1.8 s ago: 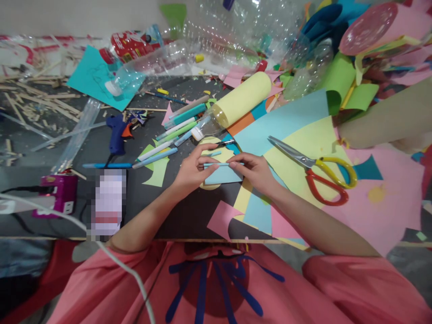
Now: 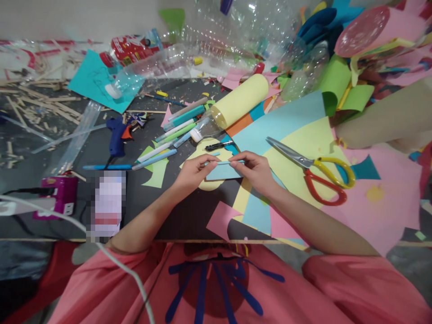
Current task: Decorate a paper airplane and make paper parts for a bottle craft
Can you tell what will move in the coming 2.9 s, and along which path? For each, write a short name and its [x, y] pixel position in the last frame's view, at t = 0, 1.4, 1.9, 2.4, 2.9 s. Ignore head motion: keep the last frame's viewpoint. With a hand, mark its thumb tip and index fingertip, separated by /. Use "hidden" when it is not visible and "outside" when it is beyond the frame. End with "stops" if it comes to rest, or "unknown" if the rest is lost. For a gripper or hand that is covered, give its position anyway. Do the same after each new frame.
right hand: [227, 163]/[228, 164] [227, 164]/[228, 165] [227, 165]/[229, 164] [228, 163]/[231, 164] [222, 179]/[220, 174]

